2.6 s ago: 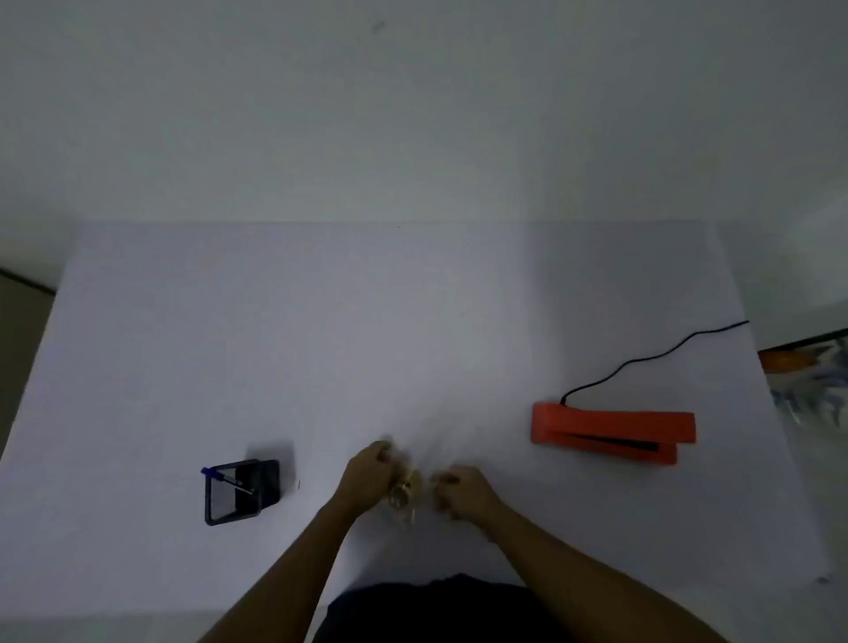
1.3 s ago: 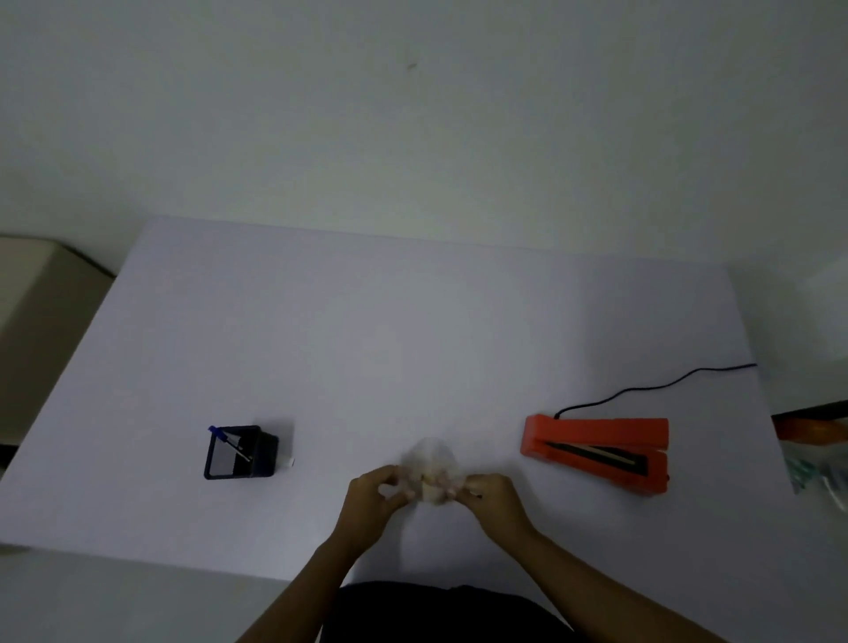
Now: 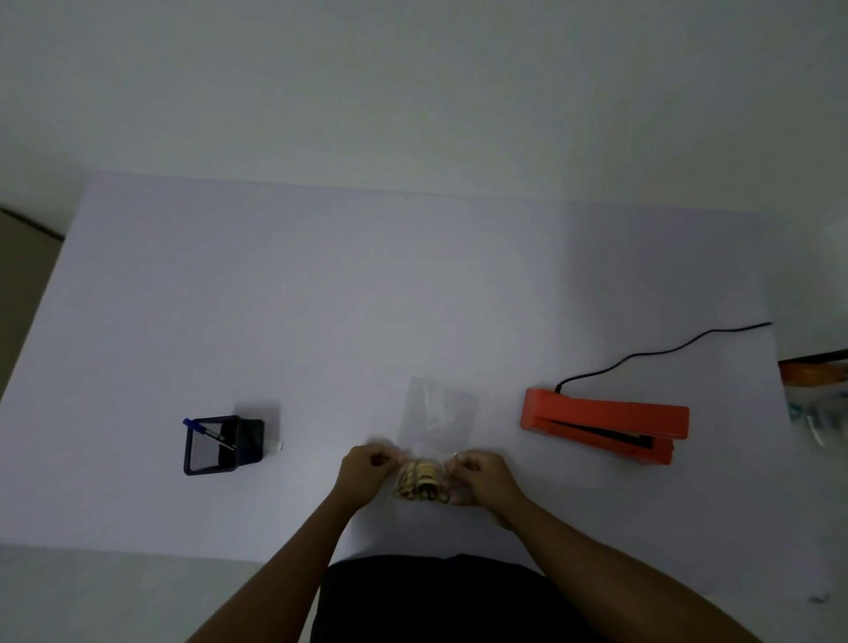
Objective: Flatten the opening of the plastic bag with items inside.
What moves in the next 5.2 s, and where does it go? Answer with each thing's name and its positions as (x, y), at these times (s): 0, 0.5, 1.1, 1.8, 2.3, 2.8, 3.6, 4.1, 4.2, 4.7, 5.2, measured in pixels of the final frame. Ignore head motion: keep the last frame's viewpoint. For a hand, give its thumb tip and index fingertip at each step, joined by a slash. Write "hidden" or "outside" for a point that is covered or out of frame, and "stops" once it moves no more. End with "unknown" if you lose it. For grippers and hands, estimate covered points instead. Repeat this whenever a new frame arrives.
left hand: (404, 461)/(401, 468) (403, 452)/(393, 478) (445, 480)/(425, 464) (462, 532)/(447, 471) (465, 536)/(447, 471) (467, 541)/(448, 473) (468, 535)/(448, 471) (466, 527)/(448, 470) (468, 527)/(448, 470) (464, 525)/(445, 461) (466, 528)/(449, 470)
right hand: (448, 463)/(446, 472) (445, 466)/(444, 470) (442, 463)/(443, 474) (478, 410)/(461, 427) (467, 410)/(442, 426) (456, 390)/(433, 406) (440, 361)/(416, 379) (446, 358)/(424, 376) (456, 353)/(433, 369) (450, 430)/(429, 448) (474, 382)/(457, 390)

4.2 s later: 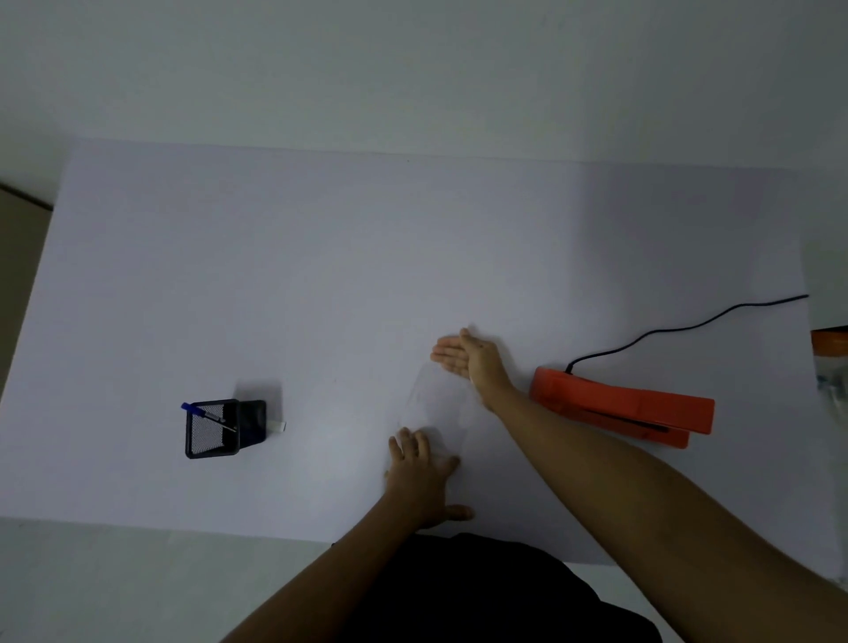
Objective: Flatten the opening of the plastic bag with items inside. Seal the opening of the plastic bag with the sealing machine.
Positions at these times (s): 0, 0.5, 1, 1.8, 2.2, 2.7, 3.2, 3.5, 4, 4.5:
clear plastic bag of snacks: (435, 423) (432, 417) (437, 426) (440, 430) (431, 437) (479, 483) (611, 493) (621, 486) (621, 475) (620, 472)
left hand: (473, 511)/(453, 452) (468, 508)/(451, 442) (471, 511)/(454, 451) (467, 522)/(451, 451) (459, 545)/(451, 457) (470, 472)/(460, 432) (589, 478)/(599, 495) (601, 457)/(614, 472) (601, 448)/(613, 460) (591, 441)/(607, 456)
right hand: (462, 332)/(438, 348) (456, 412)/(434, 430) (481, 363)/(463, 371) (460, 412)/(470, 393) (462, 435)/(459, 430) (527, 476)/(514, 485) (653, 485)/(639, 493) (653, 474)/(640, 472) (655, 463)/(643, 463) (657, 450)/(648, 464)

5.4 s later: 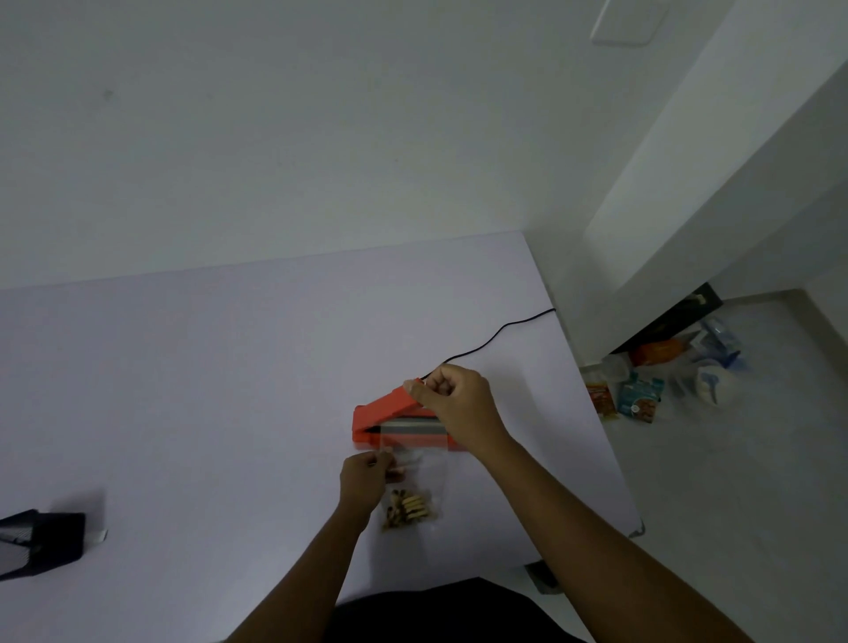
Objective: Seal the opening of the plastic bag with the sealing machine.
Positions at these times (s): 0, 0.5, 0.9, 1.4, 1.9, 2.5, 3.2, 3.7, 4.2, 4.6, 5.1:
left hand: (384, 455)/(396, 466) (388, 457)/(398, 470) (390, 453)/(399, 469) (389, 446)/(399, 467) (388, 449)/(399, 463) (389, 448)/(398, 461) (387, 451)/(399, 461) (387, 453)/(397, 465) (386, 458)/(397, 465) (387, 449)/(397, 454) (386, 436)/(396, 439)
right hand: (409, 383)/(431, 401) (457, 398)/(476, 418) (468, 410)/(485, 429) (469, 416)/(489, 436) (469, 417)/(489, 439) (469, 416)/(491, 438) (469, 416)/(488, 440) (440, 395)/(446, 406) (346, 396)/(337, 388) (468, 432)/(468, 411) (467, 448)/(472, 417)

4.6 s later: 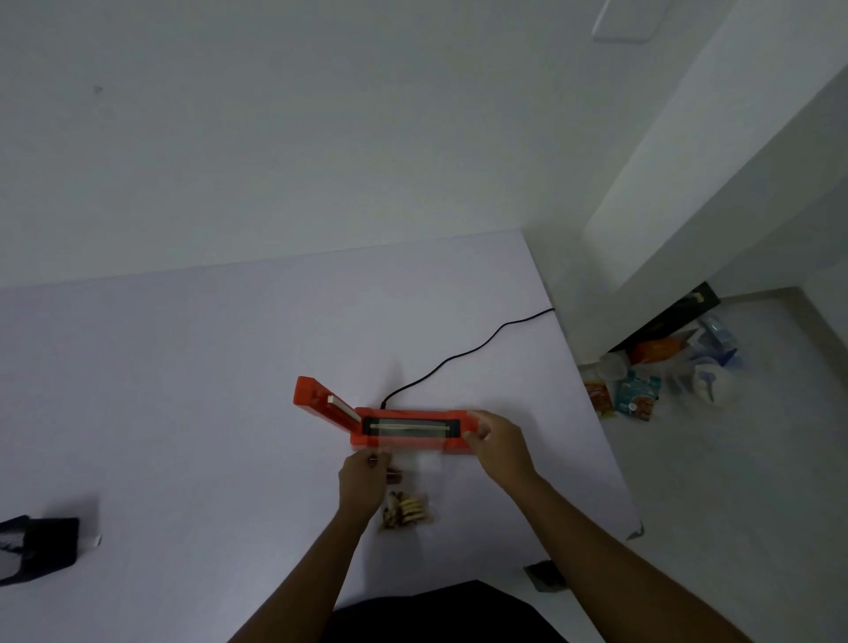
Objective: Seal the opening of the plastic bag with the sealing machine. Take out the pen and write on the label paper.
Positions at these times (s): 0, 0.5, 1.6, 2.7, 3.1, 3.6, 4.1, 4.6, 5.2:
clear plastic bag of snacks: (409, 480) (413, 465) (428, 455) (190, 529) (144, 527) (178, 503) (203, 497) (166, 502) (166, 502)
black mesh pen holder: (37, 548) (37, 548) (37, 548) (37, 548) (37, 548) (37, 548) (37, 548) (37, 548) (7, 556)
left hand: (385, 452)/(396, 457) (385, 439)/(395, 441) (419, 448)/(428, 440) (159, 527)/(169, 530) (120, 513)/(124, 523) (147, 519)/(143, 502) (174, 509)/(171, 491) outside outside
right hand: (468, 435)/(467, 413) (467, 451)/(471, 419) (466, 459)/(471, 425) (239, 495)/(229, 501) (195, 492)/(188, 486) (216, 519)/(233, 505) (228, 512)/(235, 524) (48, 506)/(50, 511) outside

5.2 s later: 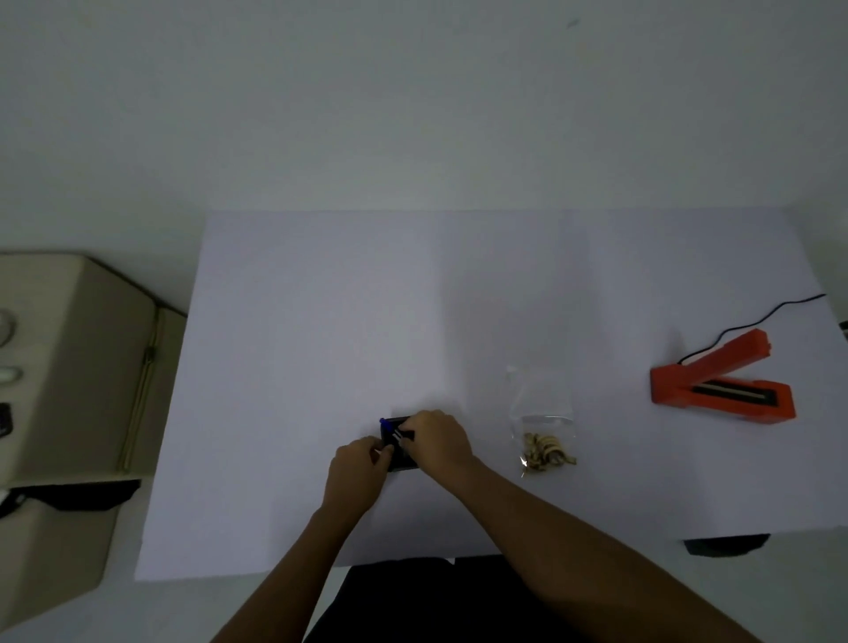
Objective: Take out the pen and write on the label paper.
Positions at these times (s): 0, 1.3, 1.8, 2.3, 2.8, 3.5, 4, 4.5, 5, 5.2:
blue pen: (396, 434) (476, 397) (496, 401) (526, 385) (521, 428) (507, 452) (519, 447) (512, 446) (496, 445) (489, 446)
black mesh pen holder: (399, 447) (377, 391) stops
small blue pen cap: hidden (464, 360) (455, 418) (460, 415) hidden hidden (384, 451) hidden hidden hidden
left hand: (389, 445)/(388, 456) (356, 389)/(350, 397) (454, 413)/(444, 429) (461, 400)/(455, 436) (383, 446)/(381, 450) (421, 442)/(415, 445) (434, 437)/(432, 445) (419, 452)/(423, 432) (421, 444)/(422, 439) (423, 449)/(419, 446)
right hand: (409, 439)/(409, 447) (478, 385)/(464, 374) (474, 372)/(471, 412) (507, 375)/(521, 390) (506, 405)/(507, 434) (489, 431)/(492, 462) (501, 425)/(503, 454) (494, 427)/(494, 452) (478, 428)/(477, 454) (472, 430)/(470, 455)

